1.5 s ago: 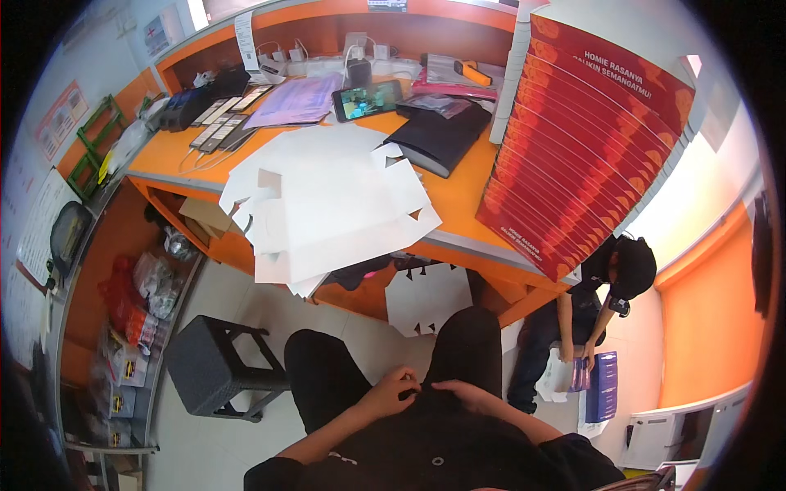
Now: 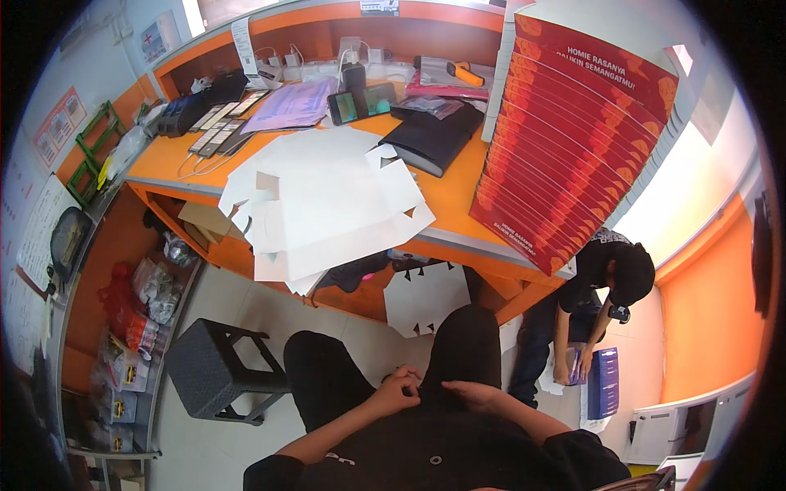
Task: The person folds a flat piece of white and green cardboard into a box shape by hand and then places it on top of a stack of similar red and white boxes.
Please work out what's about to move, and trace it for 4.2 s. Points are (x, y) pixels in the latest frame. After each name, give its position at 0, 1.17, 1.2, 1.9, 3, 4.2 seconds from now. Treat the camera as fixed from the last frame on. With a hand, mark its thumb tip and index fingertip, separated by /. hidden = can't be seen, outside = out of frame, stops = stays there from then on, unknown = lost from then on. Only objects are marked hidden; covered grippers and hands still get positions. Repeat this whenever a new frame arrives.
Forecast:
left hand: (417, 401)/(411, 397) (422, 402)/(414, 399) (422, 401)/(414, 399) (405, 389)/(409, 389) (446, 391)/(441, 381) (440, 391)/(440, 394)
right hand: (442, 385)/(434, 393) (445, 385)/(438, 393) (444, 385)/(438, 393) (540, 339)/(527, 340) (460, 401)/(446, 391) (464, 404)/(443, 395)

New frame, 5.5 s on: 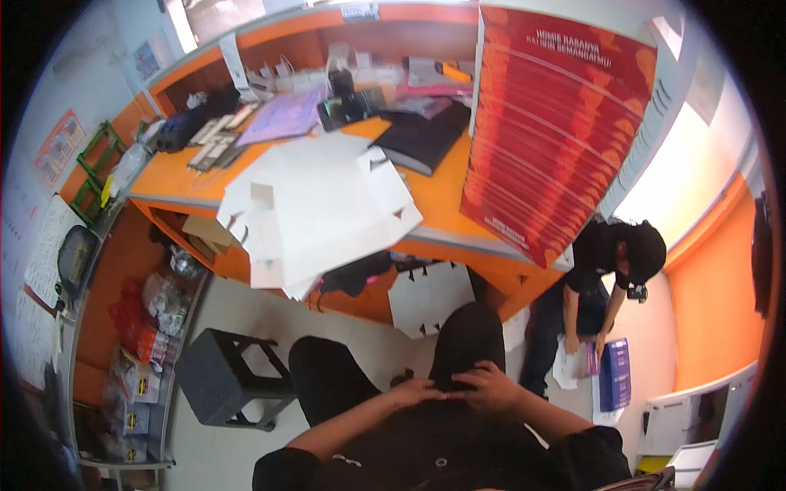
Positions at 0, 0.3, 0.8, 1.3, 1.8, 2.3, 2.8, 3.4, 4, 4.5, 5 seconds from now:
left hand: (447, 398)/(435, 391) (442, 394)/(430, 391) (448, 393)/(444, 393) (453, 395)/(451, 393) (455, 402)/(445, 392) (453, 388)/(449, 388) (449, 389)/(444, 391) (448, 393)/(450, 396) (447, 390)/(451, 396) (442, 388)/(440, 392) (447, 386)/(449, 377)
right hand: (470, 403)/(449, 397) (474, 398)/(453, 391) (477, 400)/(455, 394) (473, 400)/(452, 395) (474, 404)/(452, 400) (466, 389)/(458, 370) (460, 405)/(448, 386) (468, 410)/(449, 395) (473, 409)/(453, 399) (518, 346)/(514, 330) (461, 377)/(461, 353)

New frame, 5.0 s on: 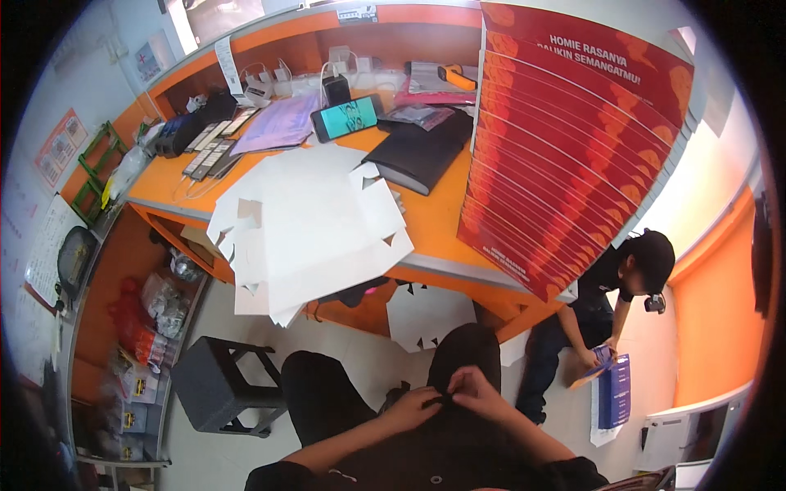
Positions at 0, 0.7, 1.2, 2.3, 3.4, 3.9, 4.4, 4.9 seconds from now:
left hand: (439, 408)/(442, 399) (426, 409)/(427, 404) (427, 414)/(427, 406) (432, 418)/(428, 411) (431, 414)/(427, 412) (424, 404)/(427, 407) (447, 406)/(445, 404) (445, 419)/(449, 414)
right hand: (453, 402)/(455, 377) (450, 403)/(445, 380) (449, 404)/(448, 379) (449, 410)/(449, 382) (513, 377)/(508, 353) (539, 395)/(535, 349) (467, 399)/(470, 379) (463, 412)/(461, 393)

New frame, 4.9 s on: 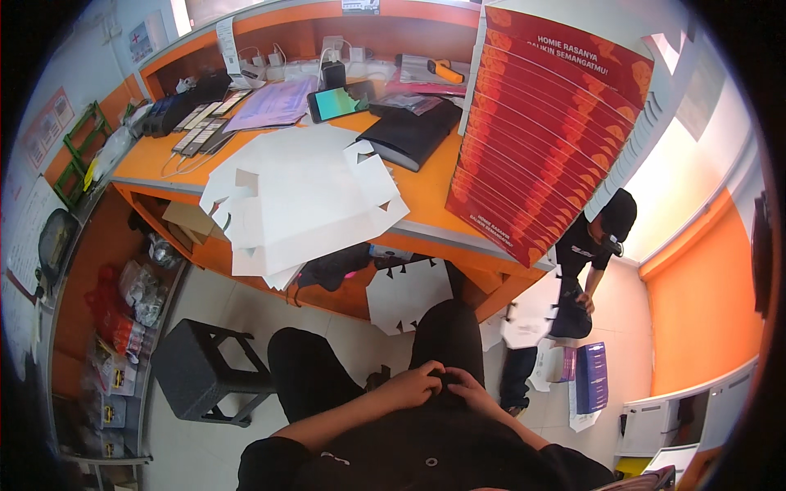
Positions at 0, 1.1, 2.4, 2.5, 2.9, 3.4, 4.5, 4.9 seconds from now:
left hand: (432, 393)/(436, 388) (434, 400)/(434, 395) (435, 402)/(428, 392) (435, 398)/(429, 391) (434, 398)/(433, 391) (424, 394)/(424, 387) (301, 347)/(279, 325) (306, 340)/(297, 307)
right hand: (448, 388)/(445, 369) (448, 391)/(449, 373) (454, 383)/(452, 368) (453, 384)/(450, 369) (469, 363)/(471, 340) (533, 301)/(519, 320) (439, 359)/(433, 345) (446, 359)/(438, 346)

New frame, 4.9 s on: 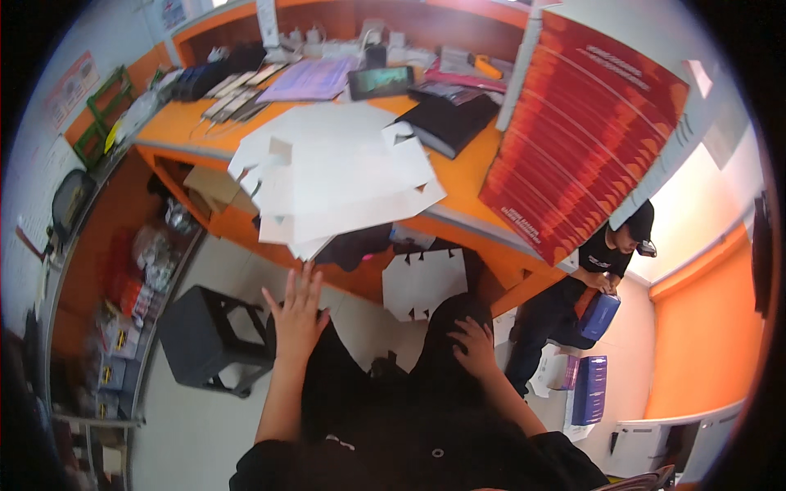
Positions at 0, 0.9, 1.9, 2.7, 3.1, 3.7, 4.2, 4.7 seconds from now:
white and green cardboard box blank: (344, 174) (344, 174) (344, 174) (315, 237) (302, 267) (301, 259) (268, 262) (259, 272)
left hand: (321, 316)/(317, 281) (355, 321)/(342, 313) outside (253, 337)/(286, 299) (253, 343)/(287, 300) (252, 332)/(268, 302) (305, 321)/(276, 304) (307, 350)/(273, 322)
right hand: (456, 350)/(450, 336) (456, 346)/(450, 335) (422, 289)/(410, 279) (397, 288)/(374, 286) (382, 322)/(366, 319) (356, 372)/(344, 380) (349, 311)/(343, 293) (358, 309)/(349, 270)

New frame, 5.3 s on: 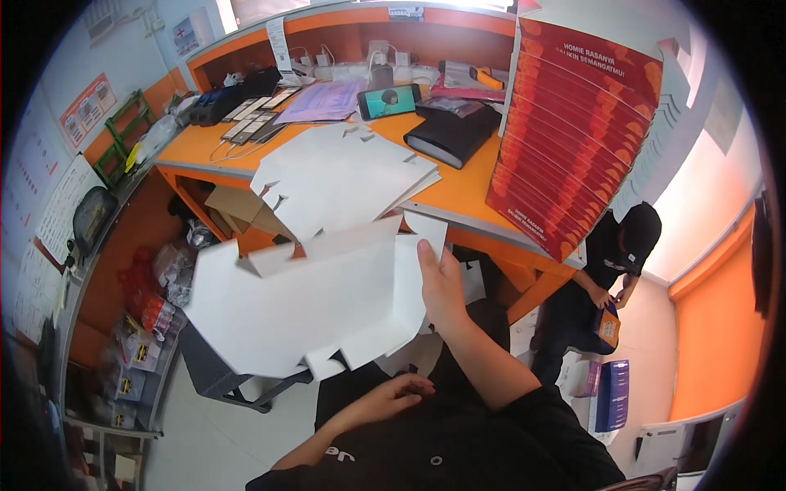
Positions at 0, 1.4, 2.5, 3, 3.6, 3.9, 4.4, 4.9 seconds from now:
white and green cardboard box blank: (317, 301) (336, 315) (338, 315) (341, 308) (353, 324) (364, 303) (433, 258) (442, 257)
left hand: (420, 401)/(431, 386) (321, 307)/(327, 283) (350, 322)/(341, 291) (384, 330)/(375, 300) (411, 350)/(403, 325) (432, 357)/(421, 333) (453, 370)/(457, 349) (442, 368)/(433, 369)
right hand: (415, 247)/(404, 244) (417, 275)/(407, 264) (415, 319)/(394, 315) (425, 321)/(416, 273) (408, 321)/(394, 301) (414, 328)/(419, 332) (508, 310)/(485, 283) (507, 277)/(505, 246)

